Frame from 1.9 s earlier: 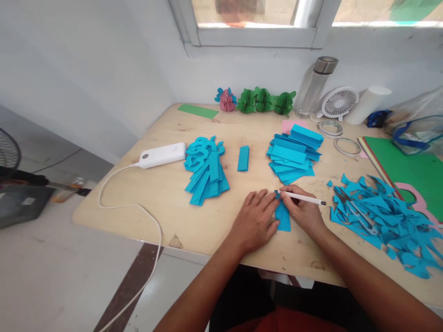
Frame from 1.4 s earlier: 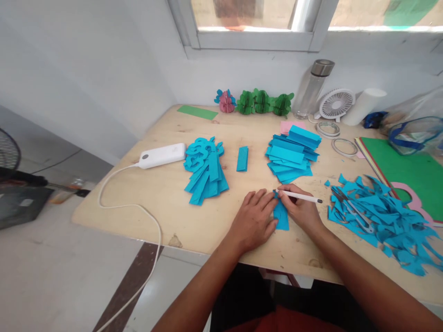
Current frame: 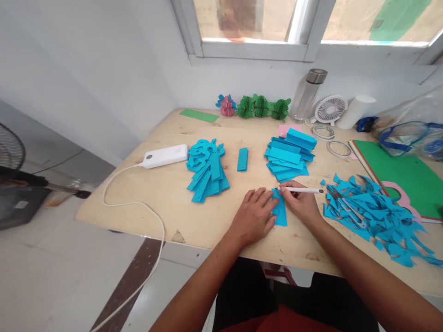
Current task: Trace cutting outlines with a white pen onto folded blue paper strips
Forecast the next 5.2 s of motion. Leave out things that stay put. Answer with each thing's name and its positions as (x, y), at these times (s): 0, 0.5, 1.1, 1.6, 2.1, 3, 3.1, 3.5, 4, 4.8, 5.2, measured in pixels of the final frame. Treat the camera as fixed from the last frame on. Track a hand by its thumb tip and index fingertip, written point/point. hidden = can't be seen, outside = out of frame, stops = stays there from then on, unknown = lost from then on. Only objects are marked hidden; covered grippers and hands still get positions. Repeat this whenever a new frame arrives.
white pen: (300, 189) (299, 189) (295, 192) (302, 189) (305, 191) (301, 193) (301, 193) (302, 196) (302, 198) (307, 205) (307, 210)
right hand: (281, 189)/(279, 190) (279, 189)/(277, 189) (277, 189)/(275, 189) (282, 188)/(280, 190) (285, 191)/(283, 192) (284, 193)/(281, 194) (284, 193)/(282, 194) (286, 196)/(283, 197) (286, 198)/(283, 199) (290, 203)/(287, 204) (289, 208)/(287, 209)

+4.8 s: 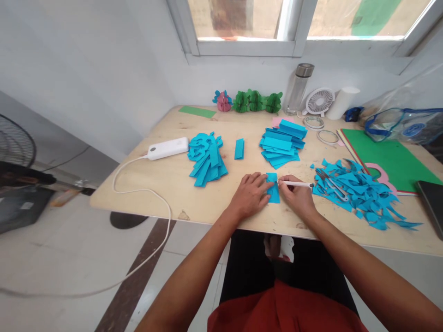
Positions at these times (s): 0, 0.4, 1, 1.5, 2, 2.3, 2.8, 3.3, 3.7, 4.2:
white pen: (296, 184) (295, 187) (296, 187) (296, 187) (296, 189) (300, 192) stops
right hand: (281, 183)/(279, 184) (280, 186)/(278, 188) (279, 187)/(278, 189) (279, 187)/(278, 189) (280, 189)/(278, 190) (283, 191)/(280, 192) (283, 193)/(281, 194) (285, 194)/(282, 196) (285, 195)/(283, 198) (286, 197)/(284, 199)

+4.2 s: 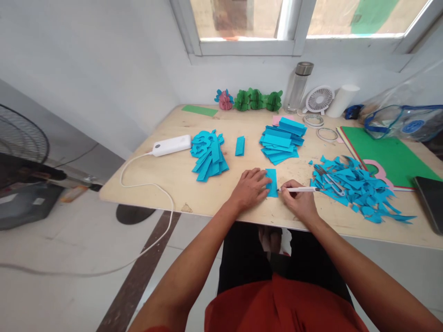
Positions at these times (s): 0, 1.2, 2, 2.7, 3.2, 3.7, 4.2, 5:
white pen: (299, 189) (294, 197) (298, 194) (292, 197) (290, 198) stops
right hand: (283, 191)/(282, 193) (280, 192)/(274, 187) (278, 193)/(278, 194) (272, 196)/(273, 198) stops

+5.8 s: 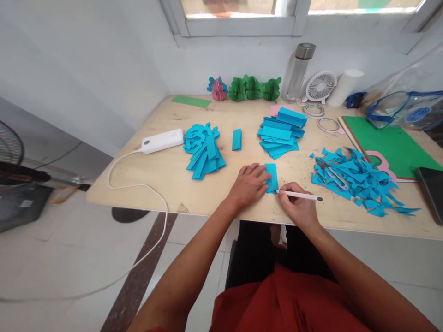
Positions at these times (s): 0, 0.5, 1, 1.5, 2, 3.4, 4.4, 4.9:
white pen: (300, 195) (302, 193) (305, 192) (292, 199) (290, 200) (280, 183) (281, 179) (281, 179)
right hand: (281, 193)/(280, 195) (284, 190)/(283, 192) (288, 185)/(284, 181) (281, 190)/(275, 180) (283, 188)/(276, 179) (286, 175)/(276, 167) (417, 193)/outside (415, 194)/outside

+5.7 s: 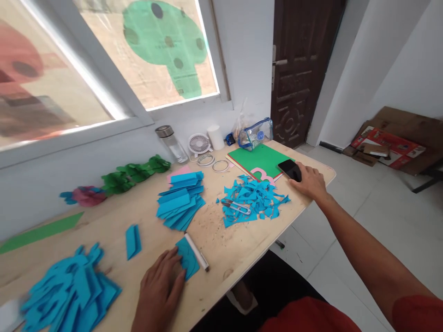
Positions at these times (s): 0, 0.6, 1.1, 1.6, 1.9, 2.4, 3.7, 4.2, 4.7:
right hand: (292, 178)/(298, 164) (183, 293)/(168, 280) (198, 269)/(181, 267) (234, 238)/(220, 230) (299, 197)/(299, 186) (278, 179)/(277, 169) (205, 246)/(194, 243) (199, 253)/(192, 252) (200, 252)/(199, 252)

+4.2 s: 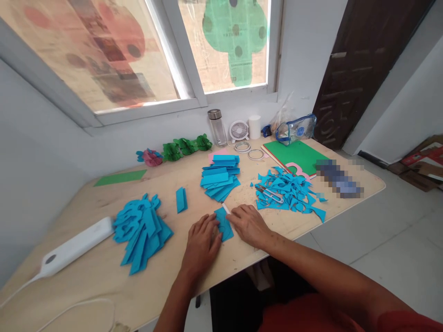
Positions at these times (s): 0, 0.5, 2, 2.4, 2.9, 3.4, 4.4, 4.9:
white pen: (230, 217) (234, 222) (280, 218) (370, 191) (363, 187) (365, 185) (350, 187) (347, 185)
black smartphone: (339, 179) (339, 179) (339, 179) (339, 179) (339, 179) (339, 179) (330, 182) (328, 182)
right hand: (234, 224)/(227, 221) (233, 223)/(232, 224) (273, 224)/(265, 216) (358, 192)/(355, 185) (355, 189)/(352, 183) (355, 187)/(352, 182) (329, 195)/(341, 182) (328, 195)/(337, 182)

